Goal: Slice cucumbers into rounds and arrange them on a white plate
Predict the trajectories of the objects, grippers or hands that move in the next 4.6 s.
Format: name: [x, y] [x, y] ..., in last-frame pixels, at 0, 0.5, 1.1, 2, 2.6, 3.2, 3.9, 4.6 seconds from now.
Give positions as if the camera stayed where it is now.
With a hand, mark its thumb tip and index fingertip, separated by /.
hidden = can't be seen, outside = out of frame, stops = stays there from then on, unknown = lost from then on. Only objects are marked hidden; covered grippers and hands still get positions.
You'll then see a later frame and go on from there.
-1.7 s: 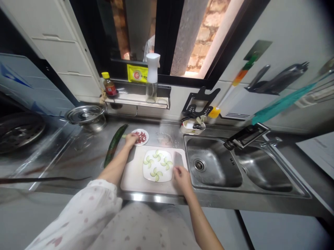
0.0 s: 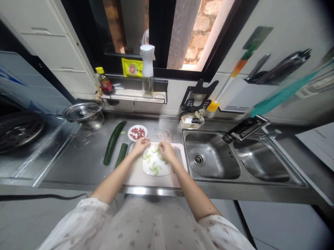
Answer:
small red chili slice: hidden [145, 133] [150, 144] [156, 146] [156, 149] [156, 149] [156, 148] hidden
left hand: [150, 143]/[149, 140] [139, 143]/[138, 141] [150, 146]/[150, 143] [153, 147]/[154, 144] [154, 148]/[154, 147] [156, 149]/[155, 148] [155, 149]/[155, 147] [132, 137]/[131, 135]
right hand: [160, 146]/[159, 148] [146, 134]/[142, 130] [152, 146]/[150, 148] [159, 148]/[158, 149] [158, 150]/[159, 151] [158, 150]/[158, 151] [158, 149]/[159, 150] [162, 147]/[161, 148]

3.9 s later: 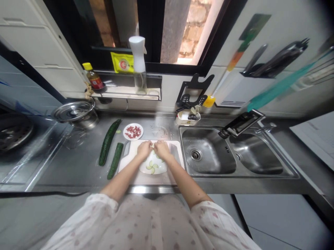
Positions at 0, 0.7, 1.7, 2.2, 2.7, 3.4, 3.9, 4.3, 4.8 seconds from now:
small red chili slice: hidden hidden hidden hidden hidden [138, 134] [143, 134] [154, 141] [164, 152]
left hand: [152, 147]/[151, 146] [128, 136]/[127, 133] [132, 136]/[130, 136] [135, 132]/[134, 134] [135, 131]/[135, 131] [139, 132]/[139, 132] [135, 133]/[134, 133] [131, 136]/[130, 133] [143, 144]/[144, 141]
right hand: [155, 147]/[155, 148] [158, 145]/[157, 146] [160, 145]/[159, 146] [159, 145]/[158, 145] [153, 142]/[152, 142] [140, 133]/[138, 133] [144, 134]/[143, 134] [155, 141]/[154, 141] [165, 153]/[164, 154]

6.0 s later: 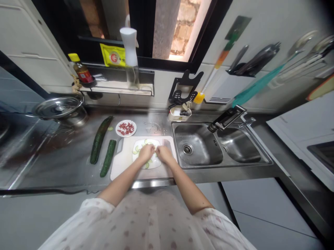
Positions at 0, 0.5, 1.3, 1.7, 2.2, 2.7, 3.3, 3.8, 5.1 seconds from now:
left hand: [153, 149]/[154, 149] [154, 149]/[154, 149] [154, 149]/[154, 149] [155, 149]/[154, 150] [155, 149]/[154, 150] [155, 149]/[154, 150] [152, 148]/[152, 149] [138, 136]/[138, 135] [128, 132]/[127, 132]

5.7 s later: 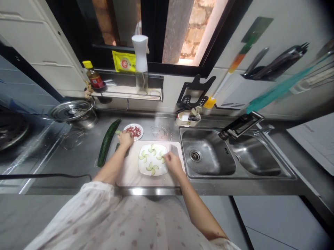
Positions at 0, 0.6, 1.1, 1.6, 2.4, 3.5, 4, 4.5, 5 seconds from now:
small red chili slice: hidden [132, 134] [140, 138] [147, 144] [153, 151] [152, 166] stops
left hand: [133, 136]/[131, 136] [135, 132]/[134, 132] [142, 138]/[141, 136] [148, 146]/[146, 142] [153, 154]/[151, 151] [148, 166]/[150, 163] [150, 167]/[150, 165] stops
right hand: [166, 155]/[166, 158] [165, 156]/[165, 158] [162, 154]/[162, 156] [157, 150]/[155, 149] [155, 153]/[154, 155] [155, 166]/[155, 169] stops

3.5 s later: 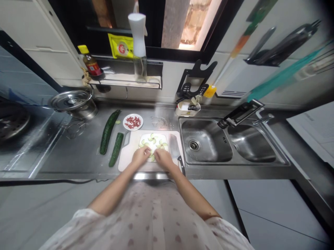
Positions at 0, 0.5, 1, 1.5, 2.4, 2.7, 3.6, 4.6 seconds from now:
left hand: [149, 153]/[150, 151] [150, 154]/[151, 152] [151, 154]/[152, 153] [151, 153]/[152, 152] [134, 130]/[134, 130] [133, 129]/[133, 127] stops

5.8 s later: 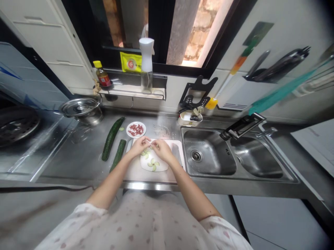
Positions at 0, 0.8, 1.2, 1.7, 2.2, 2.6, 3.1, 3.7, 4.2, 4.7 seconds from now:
small red chili slice: [151, 142] [150, 145] [150, 150] [146, 152] stops
left hand: [150, 144]/[150, 141] [148, 145]/[150, 143] [144, 148]/[145, 146] [143, 151]/[144, 150] stops
right hand: [152, 146]/[151, 146] [152, 148]/[151, 149] [152, 150]/[151, 151] stops

